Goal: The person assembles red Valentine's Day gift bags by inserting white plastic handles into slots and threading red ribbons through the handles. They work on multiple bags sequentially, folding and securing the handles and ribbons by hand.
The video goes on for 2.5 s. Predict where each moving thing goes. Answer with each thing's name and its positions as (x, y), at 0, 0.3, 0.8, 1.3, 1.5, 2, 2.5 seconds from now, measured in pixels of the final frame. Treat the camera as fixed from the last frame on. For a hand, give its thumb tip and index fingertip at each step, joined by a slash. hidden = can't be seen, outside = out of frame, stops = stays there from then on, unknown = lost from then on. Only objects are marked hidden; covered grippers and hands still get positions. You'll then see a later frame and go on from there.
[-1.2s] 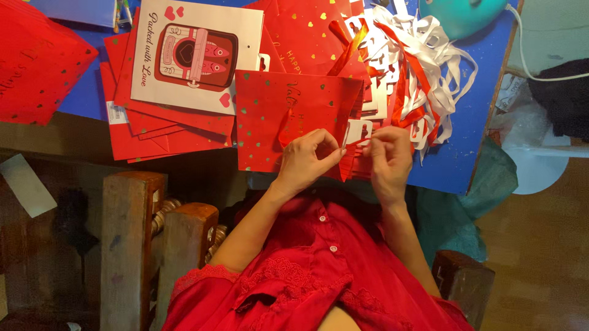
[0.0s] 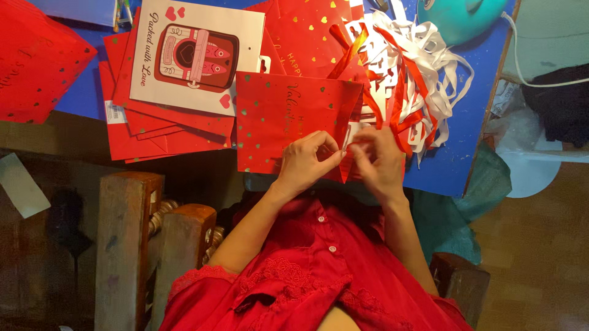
right hand: (353, 147)/(357, 139) (350, 151)/(353, 146) (346, 155)/(349, 146) (348, 153)/(349, 140) (344, 157)/(347, 147) (361, 149)/(362, 143) (351, 155)/(353, 144)

